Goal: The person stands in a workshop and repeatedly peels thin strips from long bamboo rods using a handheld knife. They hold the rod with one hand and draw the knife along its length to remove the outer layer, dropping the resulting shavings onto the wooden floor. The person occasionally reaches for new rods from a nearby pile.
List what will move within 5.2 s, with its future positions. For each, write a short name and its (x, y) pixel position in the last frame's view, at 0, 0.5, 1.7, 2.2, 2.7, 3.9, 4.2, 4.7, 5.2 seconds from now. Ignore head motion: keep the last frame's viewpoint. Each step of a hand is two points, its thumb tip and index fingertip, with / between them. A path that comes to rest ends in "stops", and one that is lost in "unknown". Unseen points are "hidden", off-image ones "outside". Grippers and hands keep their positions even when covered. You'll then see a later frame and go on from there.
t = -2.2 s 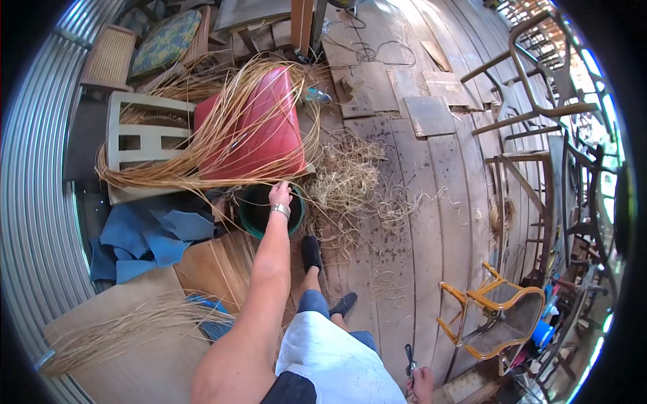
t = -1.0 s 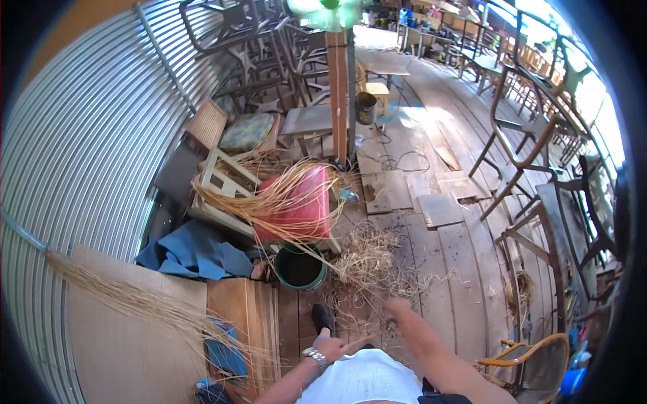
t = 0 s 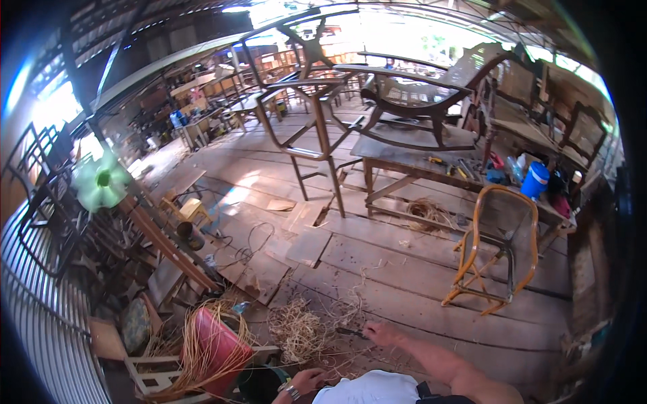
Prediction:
dark-bladed knife: (351, 332) (393, 286) (367, 338) (359, 344) (335, 350) (336, 360) (337, 364) (316, 363) (336, 314)
long thin bamboo strip: (342, 364) (331, 381) (335, 336) (311, 354) (348, 360) (348, 368) (352, 371) (327, 376) (349, 378)
left hand: (325, 375)/(326, 376) outside (309, 324)/(313, 322) (297, 371)/(297, 373) (348, 362)/(351, 366) (347, 372)/(344, 370) (351, 369)/(353, 378) (326, 391)/(328, 398) outside
right hand: (364, 333)/(369, 332) (402, 289)/(406, 290) (378, 333)/(381, 335) (373, 346)/(374, 349) (349, 351)/(353, 352) (349, 361)/(355, 366) (350, 363)/(357, 368) (326, 357)/(334, 361) (345, 309)/(353, 314)

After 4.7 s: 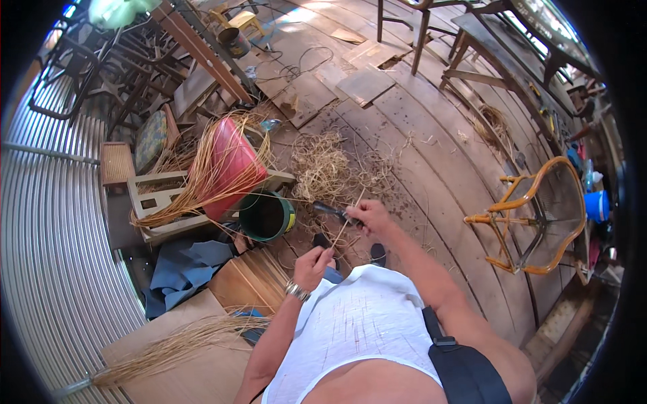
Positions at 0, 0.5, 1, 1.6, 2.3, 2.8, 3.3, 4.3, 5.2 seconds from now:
dark-bladed knife: (334, 212) (379, 165) (383, 184) (355, 201) (385, 181) (347, 217) (487, 194) (340, 237) (339, 216)
long thin bamboo strip: (340, 233) (359, 245) (360, 231) (362, 224) (355, 249) (362, 224) (255, 237) (336, 207) (346, 234)
left hand: (331, 251)/(328, 260) (274, 315)/(255, 301) (338, 253)/(335, 260) (352, 231)/(349, 229) (290, 287)/(284, 286) (356, 231)/(352, 240) (243, 253)/(241, 252) (335, 194)/(332, 188) (341, 245)/(336, 252)
right hand: (349, 210)/(354, 218) (393, 164)/(398, 175) (395, 186)/(398, 194) (368, 204)/(374, 213) (398, 184)/(404, 193) (366, 216)/(371, 226) (497, 194)/(498, 203) (354, 239)/(359, 240) (351, 216)/(356, 224)

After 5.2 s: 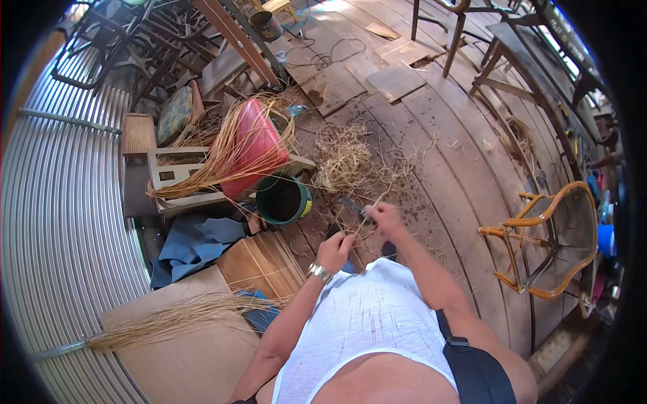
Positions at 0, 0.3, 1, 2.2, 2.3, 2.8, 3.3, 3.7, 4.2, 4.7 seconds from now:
dark-bladed knife: (354, 208) (414, 162) (386, 190) (432, 184) (410, 197) (393, 206) (493, 177) (360, 228) (473, 205) (481, 172)
long thin bamboo strip: (359, 227) (351, 241) (362, 241) (342, 237) (337, 237) (375, 237) (365, 243) (357, 248) (319, 247) (294, 243)
left hand: (352, 237)/(346, 244) (264, 317)/(262, 317) (329, 272)/(326, 275) (288, 291)/(278, 286) (309, 269)/(297, 260) (360, 252)/(356, 256) (235, 318)/(233, 318) (356, 253)/(351, 252) (218, 268)/(210, 276) (164, 281)/(165, 287)
right hand: (366, 209)/(370, 219) (424, 163)/(424, 173) (400, 191)/(403, 200) (444, 189)/(444, 199) (423, 201)/(423, 209) (404, 206)/(406, 215) (501, 180)/(500, 188) (377, 226)/(382, 228) (483, 203)/(485, 211) (490, 174)/(491, 179)

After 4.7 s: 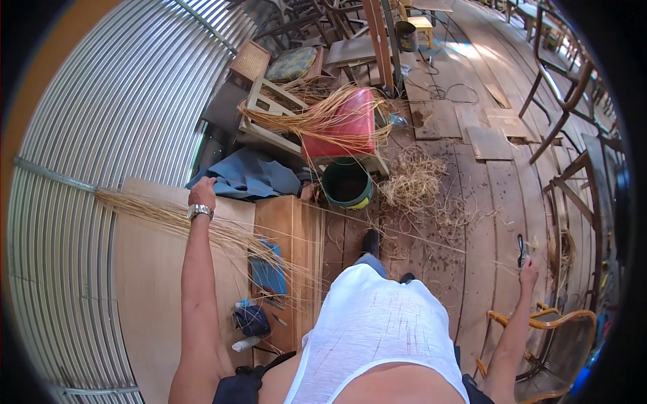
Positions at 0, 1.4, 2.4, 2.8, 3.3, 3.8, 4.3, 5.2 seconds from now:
dark-bladed knife: (522, 250) (441, 299) hidden hidden hidden hidden hidden hidden
long thin bamboo strip: (344, 216) (204, 162) (90, 215) (94, 206) (102, 193) hidden hidden hidden
left hand: (213, 177)/(209, 184) (145, 196)/(147, 193) (87, 221)/(85, 217) (92, 211)/(91, 209) (104, 203)/(101, 199) (96, 185)/(102, 198) (111, 193)/(105, 198) (351, 248)/(360, 248)
right hand: (527, 256)/(527, 262) (449, 299)/(450, 307) (394, 207)/(405, 210) (342, 188)/(355, 192) (328, 184)/(341, 187) (328, 185)/(341, 188) (411, 259)/(421, 265) (349, 248)/(360, 246)

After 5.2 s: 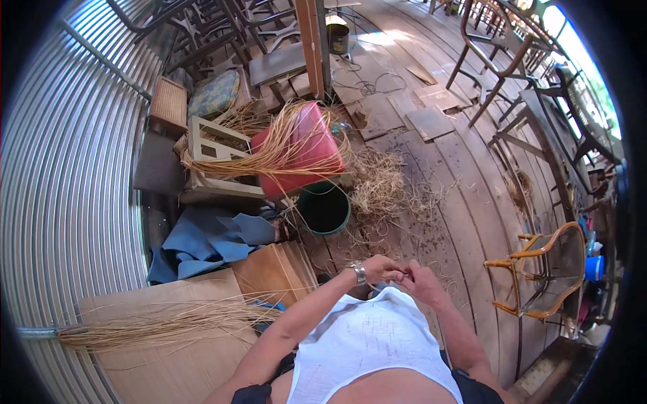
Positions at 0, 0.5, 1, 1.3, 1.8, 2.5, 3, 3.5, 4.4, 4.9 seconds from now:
dark-bladed knife: hidden (434, 275) (445, 268) (442, 284) (437, 310) (428, 344) (427, 235) (468, 301) (486, 284) (486, 280)
long thin bamboo strip: hidden hidden hidden hidden (296, 144) (307, 145) (373, 198) (378, 226) (441, 255) (441, 264)
left hand: (399, 278)/(401, 273) (399, 230)/(410, 247) (415, 212)/(405, 221) (345, 165)/(343, 156) (297, 155)/(294, 156) (298, 149)/(297, 152) (386, 242)/(391, 242) (377, 232)/(370, 233) (392, 210)/(386, 210) (371, 174)/(371, 178)
right hand: (401, 280)/(407, 273) (451, 281)/(452, 278) (455, 276)/(452, 275) (433, 353)/(434, 360) (433, 339)/(432, 348) (433, 332)/(432, 341) (434, 246)/(435, 255) (475, 310)/(476, 312) (489, 293)/(486, 299) (485, 288)/(484, 291)

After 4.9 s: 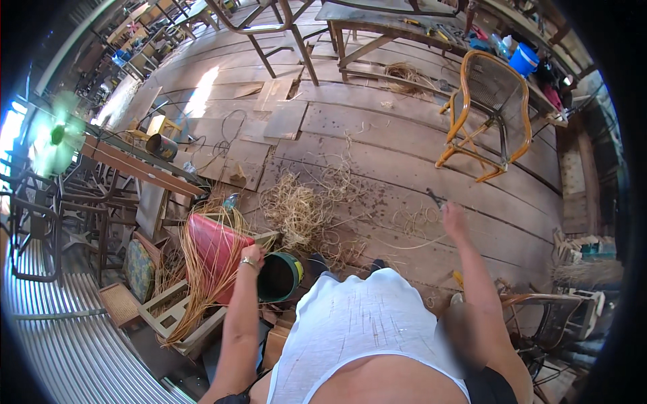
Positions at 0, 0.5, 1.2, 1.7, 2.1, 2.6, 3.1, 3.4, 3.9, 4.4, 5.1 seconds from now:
dark-bladed knife: (436, 199) (358, 227) (354, 232) (379, 203) (353, 224) (407, 188) (359, 228) (432, 193) (337, 231) (491, 179) (351, 237)
long thin bamboo strip: (379, 239) (367, 237) (359, 248) (352, 256) (367, 234) (344, 264) (371, 239) (366, 248) (353, 236) (280, 246) (341, 234)
left hand: (261, 239)/(264, 241) (364, 242)/(362, 243) (355, 256)/(348, 261) (281, 295)/(264, 286) (364, 239)/(357, 246) (265, 314)/(258, 310) (358, 252)/(353, 260) (291, 284)/(285, 290) (346, 245)/(345, 256) (237, 282)/(237, 281) (331, 188)/(326, 167)
right hand: (441, 207)/(444, 208) (374, 231)/(376, 234) (366, 233)/(370, 242) (391, 205)/(395, 215) (366, 223)/(372, 233) (418, 190)/(422, 202) (376, 228)/(380, 237) (442, 197)/(443, 210) (352, 229)/(359, 238) (500, 179)/(500, 189) (365, 235)/(366, 240)

